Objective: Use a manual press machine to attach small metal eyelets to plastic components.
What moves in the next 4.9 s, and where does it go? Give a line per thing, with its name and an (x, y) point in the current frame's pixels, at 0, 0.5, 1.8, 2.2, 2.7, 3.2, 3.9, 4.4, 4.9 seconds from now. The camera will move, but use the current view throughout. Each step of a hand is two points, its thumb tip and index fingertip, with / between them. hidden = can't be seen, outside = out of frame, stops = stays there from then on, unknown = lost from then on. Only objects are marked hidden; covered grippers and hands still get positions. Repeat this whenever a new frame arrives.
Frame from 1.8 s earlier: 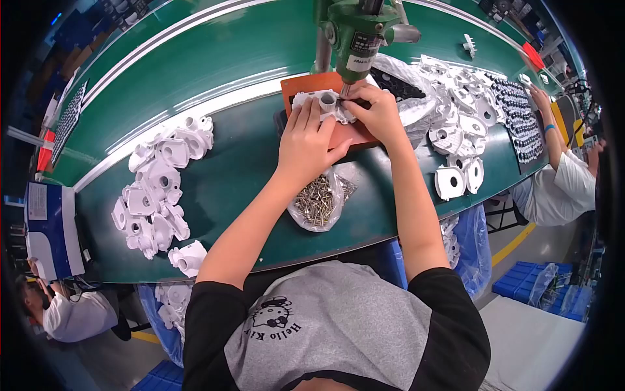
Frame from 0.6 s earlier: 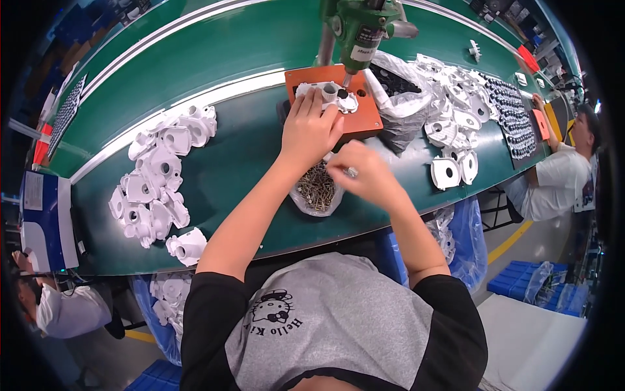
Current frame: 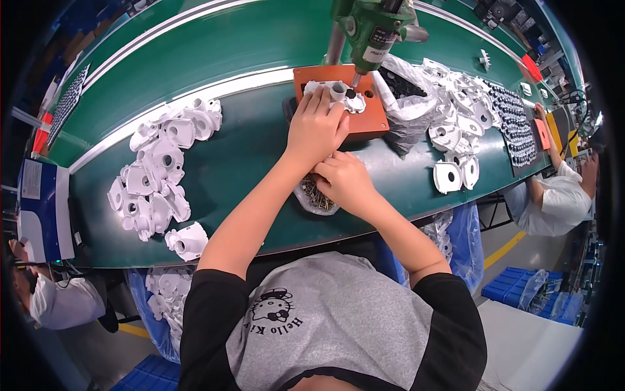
small metal eyelet pin: hidden hidden hidden hidden hidden hidden (365, 94) (356, 89) (353, 90)
right hand: (318, 179)/(317, 172) (321, 178)/(318, 173) (320, 178)/(323, 174) (320, 177)/(320, 172) (320, 177)/(319, 172) (320, 176)/(319, 170) (369, 94)/(366, 95) (360, 88)/(360, 89) (355, 88)/(359, 90)

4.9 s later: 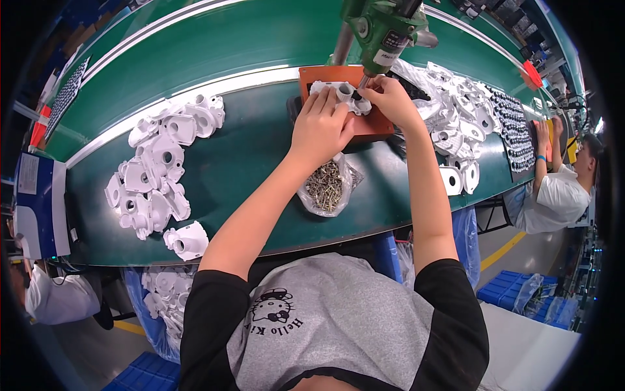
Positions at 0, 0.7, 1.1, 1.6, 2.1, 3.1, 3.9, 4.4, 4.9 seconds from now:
white plastic housing assembly: hidden (338, 95) (323, 87) (351, 84) (357, 87) (332, 97) (377, 97) (366, 78) (330, 91)
press lever with red grip: (424, 20) (424, 20) (425, 5) (431, 11) (494, 42) (490, 40) (426, 13) stops
small black plastic wheel: (357, 96) (357, 96) (357, 96) (357, 96) (357, 96) (357, 96) (357, 96) (325, 61) (299, 77)
right hand: (360, 90)/(364, 91) (387, 68)/(382, 68) outside outside (580, 105)/(565, 80) (559, 81)/(535, 34) (424, 189)/(435, 176) stops

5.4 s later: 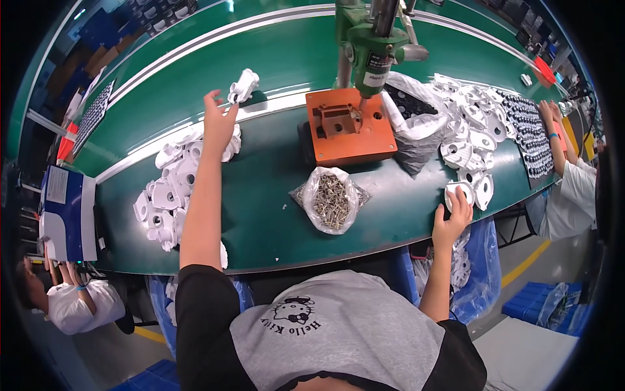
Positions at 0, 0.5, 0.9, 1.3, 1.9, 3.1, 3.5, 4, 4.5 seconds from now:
white plastic housing with tube: (230, 145) (223, 142) (262, 160) (278, 191) (255, 183) (352, 114) (348, 118) stops
white plastic cover plate: (459, 194) (460, 201) (378, 189) (317, 186) (289, 175) hidden hidden hidden hidden
left hand: (232, 108)/(216, 93) (216, 141)/(216, 129) (252, 154)/(252, 147) (300, 203)/(283, 169) (280, 188)/(257, 163) (344, 127)/(343, 122) (342, 132)/(340, 128) (351, 143)/(344, 127) (352, 143)/(345, 127)
right hand: (442, 205)/(448, 192) (453, 202)/(464, 196) (392, 186)/(386, 172) (326, 196)/(317, 194) (305, 244)/(302, 247) outside outside outside outside

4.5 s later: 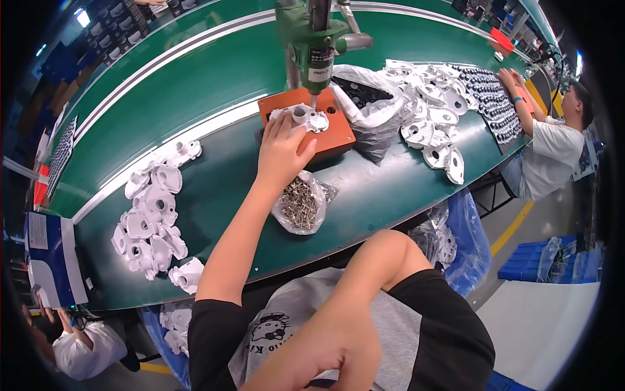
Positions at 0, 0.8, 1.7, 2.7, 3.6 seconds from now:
right hand: outside outside (356, 384)/outside (359, 89)/(361, 88) (317, 109)/(323, 88)

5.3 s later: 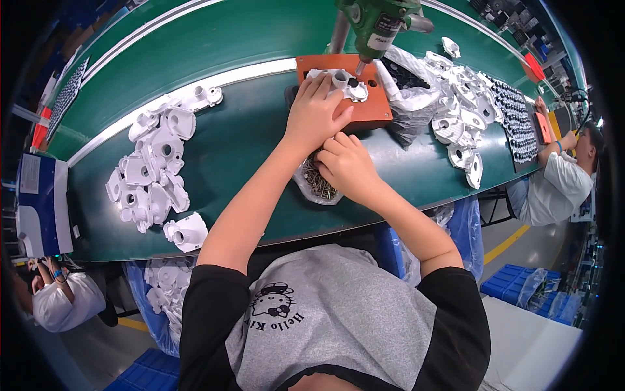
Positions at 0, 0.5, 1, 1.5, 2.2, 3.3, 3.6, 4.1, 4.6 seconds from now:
press lever with red grip: (419, 10) (419, 10) (419, 10) (419, 10) (432, 0) (485, 56) (453, 88) (489, 82) outside
white plastic housing with tube: hidden (345, 85) (339, 84) (332, 83) (331, 76) (359, 62) (373, 62) (342, 83) (360, 78)
small metal eyelet pin: hidden (319, 161) (359, 81) (357, 78) (358, 80) hidden hidden hidden hidden
right hand: (321, 166)/(322, 160) (323, 163)/(325, 159) (365, 81)/(367, 83) (362, 78)/(362, 77) outside (559, 149)/(552, 136) (473, 196)/(464, 183) (529, 161)/(513, 144) outside

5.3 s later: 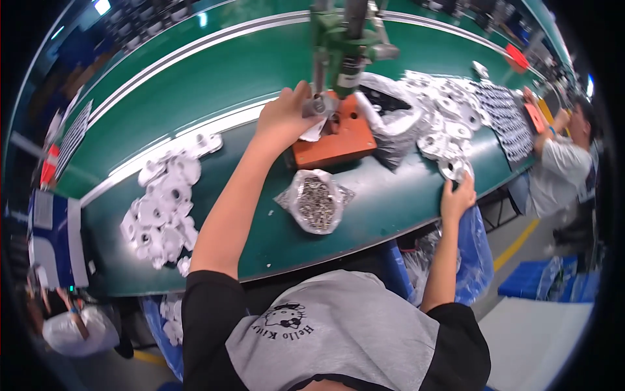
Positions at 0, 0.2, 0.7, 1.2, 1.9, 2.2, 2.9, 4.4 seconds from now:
white plastic housing with tube: (316, 110) (254, 114) (223, 104) stops
white plastic housing with tube: (205, 145) (205, 145) (203, 145) (214, 131) (300, 217) (321, 175) (325, 118) (319, 122)
white plastic cover plate: (463, 171) (462, 171) (464, 180) (448, 170) (315, 216) (326, 192) hidden hidden
left hand: (313, 118)/(301, 96) (267, 118)/(250, 105) (198, 145)/(191, 134) (215, 138)/(212, 124) (293, 212)/(301, 191) (300, 197)/(300, 179) (319, 129)/(320, 119) (343, 156)/(323, 119)
right hand: (448, 179)/(465, 170) (454, 181)/(469, 174) (458, 183)/(469, 179) (456, 174)/(457, 167) (321, 213)/(312, 193) (328, 202)/(323, 182) (374, 104)/(378, 103) (342, 109)/(344, 110)

